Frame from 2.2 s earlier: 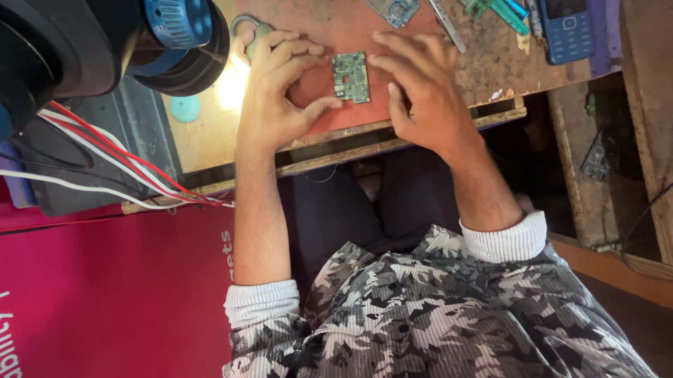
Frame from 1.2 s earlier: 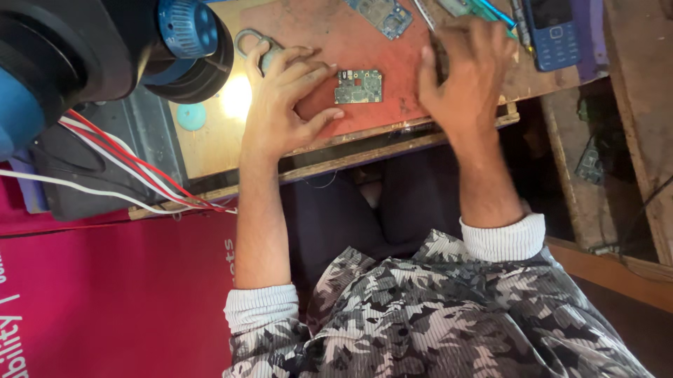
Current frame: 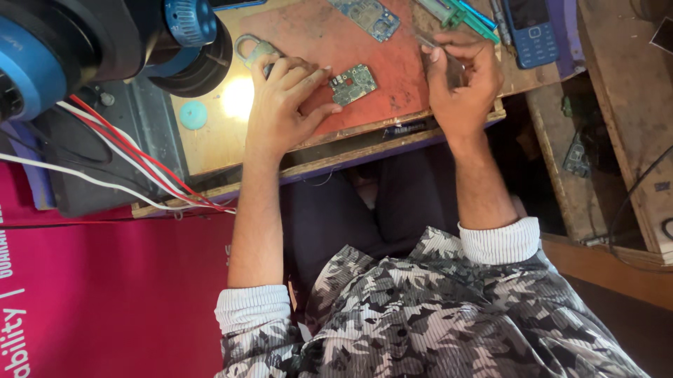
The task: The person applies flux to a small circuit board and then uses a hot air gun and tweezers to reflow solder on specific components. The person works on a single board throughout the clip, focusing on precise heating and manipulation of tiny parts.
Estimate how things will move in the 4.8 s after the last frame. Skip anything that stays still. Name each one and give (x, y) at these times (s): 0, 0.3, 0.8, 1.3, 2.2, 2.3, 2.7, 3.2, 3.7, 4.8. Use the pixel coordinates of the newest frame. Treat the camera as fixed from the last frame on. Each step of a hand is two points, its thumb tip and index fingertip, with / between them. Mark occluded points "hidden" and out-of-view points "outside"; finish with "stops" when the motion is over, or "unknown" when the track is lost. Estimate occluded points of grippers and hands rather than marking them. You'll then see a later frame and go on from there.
flux syringe with green plunger: (437, 11) (437, 11) (444, 14) (441, 24) (412, 107) (410, 106) (407, 108) (407, 109) (409, 110) (413, 108)
left hand: (349, 107)/(334, 60) (347, 110)/(336, 61) (347, 104)/(339, 56) (346, 104)/(336, 55) (345, 112)/(331, 76) (347, 116)/(331, 75) (348, 115)/(331, 80) stops
right hand: (436, 54)/(450, 52) (443, 44)/(446, 34) (458, 24)/(467, 14) (447, 38)/(461, 23) (441, 96)/(441, 98) (440, 95)/(440, 99) (438, 99)/(436, 92) stops

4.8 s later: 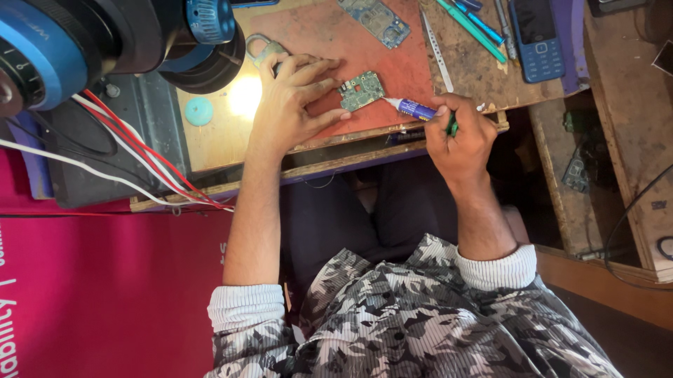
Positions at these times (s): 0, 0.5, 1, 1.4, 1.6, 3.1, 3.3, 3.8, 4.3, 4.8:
metal tweezers: (437, 51) (437, 51) (440, 46) (484, 71) (502, 69) (485, 71) (492, 81) (627, 262) (434, 359) (492, 359)
flux syringe with green plunger: (419, 110) (462, 53) (465, 37) stops
black hot air gun: hidden hidden hidden hidden hidden hidden hidden (247, 297) (409, 303) (485, 286)
left hand: (353, 117)/(337, 83) (356, 114)/(342, 76) (343, 99)/(335, 68) (325, 192)/(296, 212) (113, 206)/(82, 245) (67, 291)/(14, 278) (90, 339)/(41, 322) outside/(176, 365) (385, 356)/(359, 334) (118, 303)/(123, 309)
right hand: (442, 106)/(442, 98) (477, 66)/(481, 65) (447, 68)/(456, 60) (492, 58)/(499, 58) (518, 60)/(517, 58) (484, 61)/(488, 62) (496, 73)/(495, 65) (587, 247)/(622, 212) (413, 291)/(397, 287) (491, 261)/(506, 258)

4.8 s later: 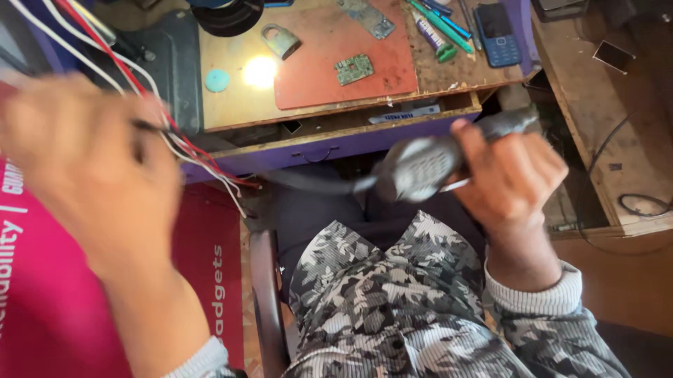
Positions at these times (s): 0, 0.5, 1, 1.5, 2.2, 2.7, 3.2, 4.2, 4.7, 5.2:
metal tweezers: (457, 185) (481, 85) (433, 71) (390, 59) (471, 54) (433, 93) (433, 98) (413, 85) (409, 86) (407, 87)
black hot air gun: (452, 155) (451, 68) (472, 54) (348, 60) (324, 58) (334, 44) (327, 43) (335, 47) stops
left hand: (144, 119)/(149, 114) (199, 229)/(197, 217) (334, 241)/(328, 240) (372, 85)/(359, 22) (370, 55)/(352, 30) (381, 35)/(358, 1) (377, 33)/(354, 2) (383, 41)/(361, 14) (385, 43)/(364, 18) (387, 44)/(366, 20)
right hand: (456, 134)/(466, 118) (444, 79)/(465, 45) (439, 69)/(459, 36) (348, 82)/(353, 29) (465, 50)/(457, 43) (419, 89)/(427, 78) (417, 93)/(426, 86) (398, 83)/(408, 71) (392, 82)/(402, 70) (389, 81)/(400, 72)

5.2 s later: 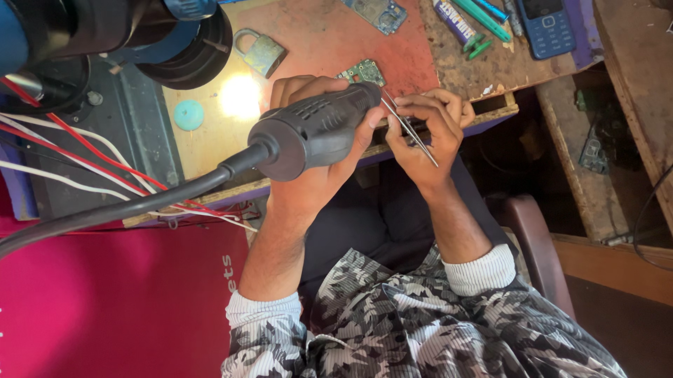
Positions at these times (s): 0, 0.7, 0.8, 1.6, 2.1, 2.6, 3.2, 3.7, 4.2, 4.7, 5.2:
black hot air gun: (314, 125) (327, 120) (330, 118) (345, 104) (343, 105) (342, 104) (340, 104) (340, 105) (340, 104) (341, 103) (335, 103)
left hand: (379, 113)/(347, 86) (385, 112)/(354, 82) (387, 111)/(354, 81) (392, 106)/(375, 90) (391, 104)/(365, 81) (391, 104)/(366, 82) (388, 101)/(365, 83) (387, 100)/(364, 81) (389, 100)/(362, 78) (390, 100)/(359, 74) (386, 100)/(360, 82)

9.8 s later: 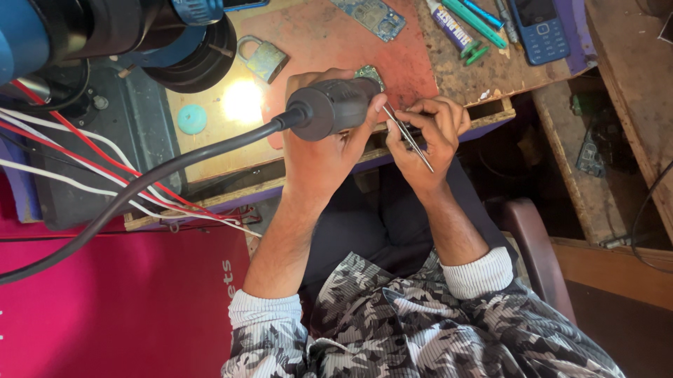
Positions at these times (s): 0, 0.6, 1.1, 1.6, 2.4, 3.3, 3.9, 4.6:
left hand: (384, 102)/(352, 80) (380, 101)/(352, 83) (380, 101)/(350, 80) (384, 102)/(352, 80) (384, 104)/(354, 88) (385, 103)/(358, 86) (383, 103)/(359, 91) (383, 101)/(361, 91)

